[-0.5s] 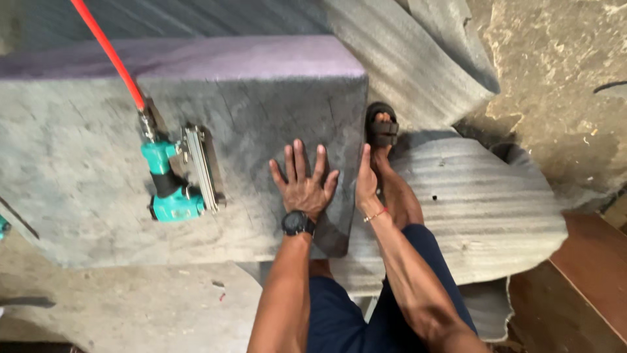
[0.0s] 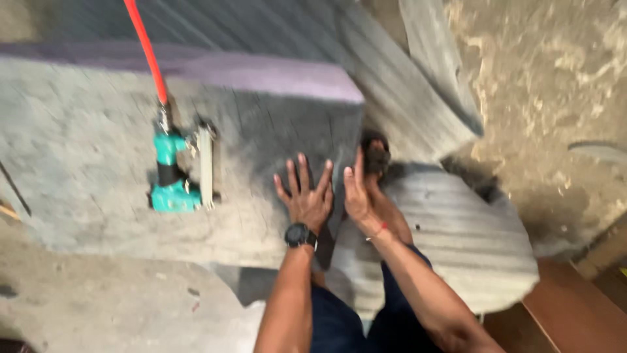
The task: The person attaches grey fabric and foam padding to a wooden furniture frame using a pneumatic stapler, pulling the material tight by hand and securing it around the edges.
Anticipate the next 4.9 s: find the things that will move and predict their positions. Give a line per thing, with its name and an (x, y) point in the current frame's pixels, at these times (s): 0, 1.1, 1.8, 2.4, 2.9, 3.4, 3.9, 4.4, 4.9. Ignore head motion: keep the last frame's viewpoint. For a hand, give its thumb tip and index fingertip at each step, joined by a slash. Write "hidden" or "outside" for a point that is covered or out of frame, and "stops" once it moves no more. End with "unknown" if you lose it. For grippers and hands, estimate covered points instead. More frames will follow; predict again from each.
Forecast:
teal pneumatic stapler with red air hose: (176, 174) (176, 174) (176, 174) (176, 174) (174, 160) (330, 262) (375, 308) (319, 266) (315, 237)
left hand: (327, 182)/(330, 163) (347, 174)/(344, 153) (348, 176)/(341, 153) (325, 202)/(311, 180) (143, 122)/(177, 130) (327, 252)/(341, 244) (374, 295)/(372, 293) (309, 257)/(338, 248) (304, 219)/(331, 231)
right hand: (352, 163)/(364, 141) (371, 142)/(361, 137) (369, 164)/(355, 155) (355, 176)/(354, 166) (349, 195)/(354, 167) (365, 222)/(357, 205) (364, 179)/(341, 180) (362, 181)/(335, 187) (356, 198)/(328, 201)

